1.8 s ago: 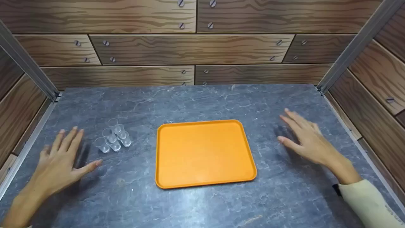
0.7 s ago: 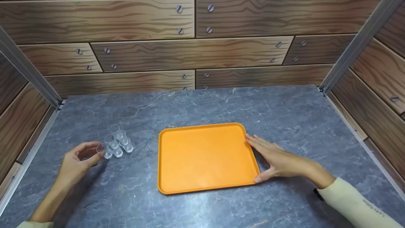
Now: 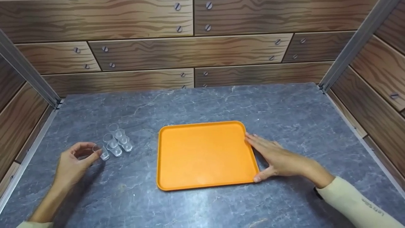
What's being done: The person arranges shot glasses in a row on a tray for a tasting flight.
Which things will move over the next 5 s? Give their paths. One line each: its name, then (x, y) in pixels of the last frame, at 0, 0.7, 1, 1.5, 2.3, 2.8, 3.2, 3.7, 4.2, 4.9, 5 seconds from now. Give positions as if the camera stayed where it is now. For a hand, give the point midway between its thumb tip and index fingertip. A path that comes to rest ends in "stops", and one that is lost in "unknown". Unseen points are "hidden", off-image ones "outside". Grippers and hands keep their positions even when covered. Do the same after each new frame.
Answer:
clear shot glass: (102, 153) (94, 147) (111, 146) (140, 142) (182, 144) (196, 144) (210, 144) (231, 142) (238, 144) (244, 142) (244, 142)
left hand: (108, 151) (101, 146) (118, 145) (146, 141) (188, 142) (203, 143) (216, 141) (236, 141) (244, 143) (249, 143) (250, 143)

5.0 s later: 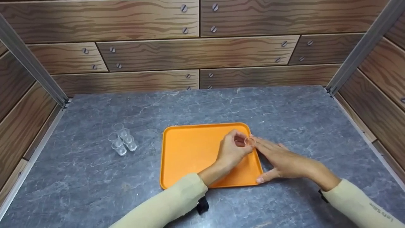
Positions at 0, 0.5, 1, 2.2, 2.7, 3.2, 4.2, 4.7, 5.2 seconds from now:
left hand: (255, 145) (256, 145) (253, 143) (235, 141) (218, 142) (192, 143) (145, 153) (126, 154) (121, 151)

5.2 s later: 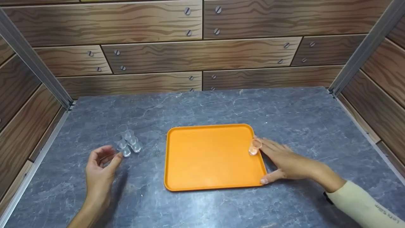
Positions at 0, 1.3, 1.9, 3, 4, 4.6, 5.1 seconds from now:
clear shot glass: (125, 149) (124, 149) (124, 151) (124, 150) (149, 147) (171, 146) (194, 149)
left hand: (126, 153) (129, 151) (133, 151) (132, 149) (155, 146) (178, 146) (200, 147)

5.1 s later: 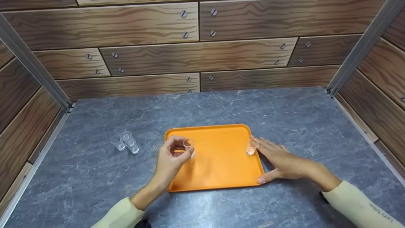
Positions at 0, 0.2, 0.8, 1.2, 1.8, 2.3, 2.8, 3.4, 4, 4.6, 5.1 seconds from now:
clear shot glass: (190, 149) (195, 149) (210, 148) (220, 148) (229, 149) (233, 148) (236, 147) stops
left hand: (197, 148) (203, 147) (218, 146) (227, 148) (236, 151) (240, 150) (242, 148) (242, 150) (242, 150) (240, 149) (233, 147)

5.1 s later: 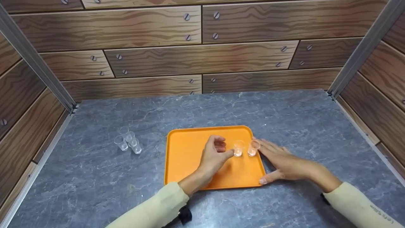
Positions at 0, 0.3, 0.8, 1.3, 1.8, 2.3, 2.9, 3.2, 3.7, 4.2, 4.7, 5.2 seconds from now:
left hand: (235, 148) (231, 148) (224, 147) (215, 146) (206, 144) (191, 142) (171, 142) (162, 144) (148, 147) (145, 147) stops

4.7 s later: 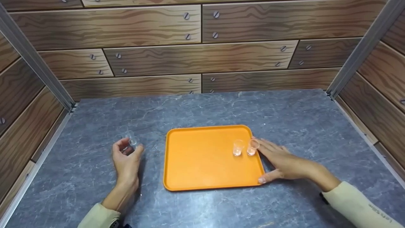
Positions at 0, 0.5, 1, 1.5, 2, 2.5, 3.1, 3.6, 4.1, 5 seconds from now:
clear shot glass: (134, 144) (134, 144) (136, 146) (137, 148) (141, 148) (145, 148) (155, 149) (160, 149) (166, 149) (183, 149)
left hand: (144, 145) (144, 145) (145, 144) (145, 145) (149, 144) (153, 144) (163, 145) (168, 146) (174, 147) (191, 147)

